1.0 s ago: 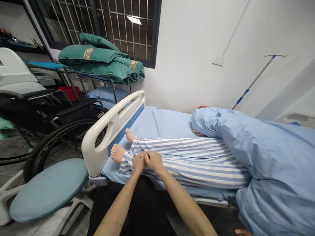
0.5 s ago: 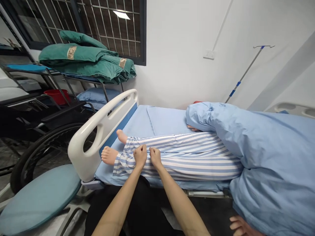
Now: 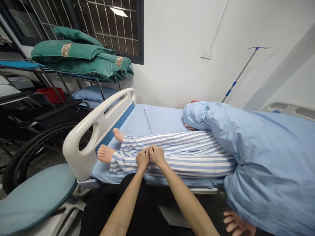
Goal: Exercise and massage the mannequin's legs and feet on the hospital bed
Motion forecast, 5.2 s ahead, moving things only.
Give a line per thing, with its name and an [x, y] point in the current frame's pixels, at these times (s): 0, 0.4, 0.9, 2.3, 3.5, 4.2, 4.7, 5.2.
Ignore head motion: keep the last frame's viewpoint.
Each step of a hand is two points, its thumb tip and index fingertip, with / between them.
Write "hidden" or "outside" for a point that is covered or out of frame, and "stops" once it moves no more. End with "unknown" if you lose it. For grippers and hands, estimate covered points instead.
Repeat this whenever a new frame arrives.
left hand: [147, 149]/[149, 154] [152, 146]/[155, 152] [157, 150]/[159, 155] [173, 148]/[175, 155] [183, 153]/[183, 157] [191, 151]/[193, 156] [194, 151]/[196, 158] [203, 153]/[204, 157]
right hand: [151, 148]/[150, 153] [158, 147]/[156, 154] [164, 147]/[164, 154] [177, 148]/[177, 155] [187, 149]/[187, 155] [196, 149]/[194, 156] [204, 150]/[202, 156] [212, 150]/[212, 158]

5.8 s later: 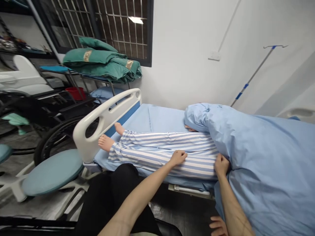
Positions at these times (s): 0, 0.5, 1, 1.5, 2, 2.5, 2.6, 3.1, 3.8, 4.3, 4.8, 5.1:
left hand: [186, 154]/[184, 160] [132, 143]/[132, 148] [132, 146]/[133, 147] [132, 145]/[133, 148] [133, 144]/[134, 149] [134, 142]/[134, 147] [136, 142]/[136, 147] [139, 146]/[137, 150] [144, 146]/[144, 151] [149, 145]/[151, 149] [155, 145]/[157, 149] [156, 146]/[159, 150]
right hand: [219, 155]/[214, 157] [216, 155]/[215, 158] [151, 142]/[152, 147] [135, 143]/[134, 149] [136, 142]/[134, 148] [139, 142]/[137, 148] [141, 142]/[138, 148] [143, 143]/[142, 149] [146, 145]/[146, 150] [151, 143]/[150, 149] [158, 144]/[156, 149] [157, 144]/[157, 150]

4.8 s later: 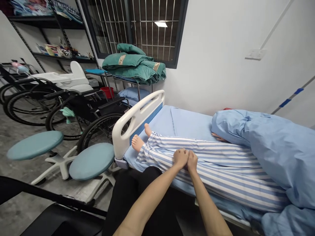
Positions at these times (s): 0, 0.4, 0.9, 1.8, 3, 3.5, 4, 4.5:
left hand: [186, 152]/[187, 155] [187, 152]/[189, 157] [197, 155]/[198, 161] [203, 159]/[204, 166] [224, 166]/[224, 174] [234, 168]/[232, 176] [241, 170]/[239, 177] [249, 174]/[247, 181]

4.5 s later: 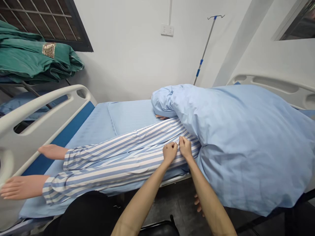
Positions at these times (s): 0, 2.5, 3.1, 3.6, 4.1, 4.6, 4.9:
left hand: [175, 143]/[175, 150] outside outside unknown
right hand: [181, 137]/[181, 144] outside outside outside outside outside outside

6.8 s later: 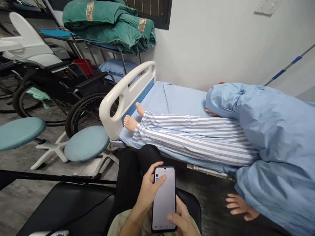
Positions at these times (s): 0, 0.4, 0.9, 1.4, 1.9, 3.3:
left hand: [164, 174]/[163, 163] [156, 167]/[163, 163] [156, 166]/[161, 162] [153, 166]/[159, 163] stops
right hand: [169, 215]/[166, 190] [166, 224]/[164, 188] [164, 226]/[163, 188] outside/[163, 189] [160, 225]/[163, 186] [160, 227]/[162, 188]

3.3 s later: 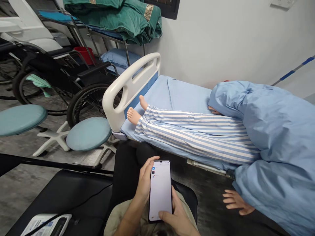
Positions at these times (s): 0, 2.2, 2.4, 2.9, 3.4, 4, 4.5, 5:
right hand: [161, 215]/[164, 180] [161, 215]/[162, 180] [160, 213]/[163, 179] [159, 224]/[159, 187] [158, 206]/[158, 188] [162, 196]/[160, 187] [163, 199]/[162, 187] [163, 201]/[161, 187]

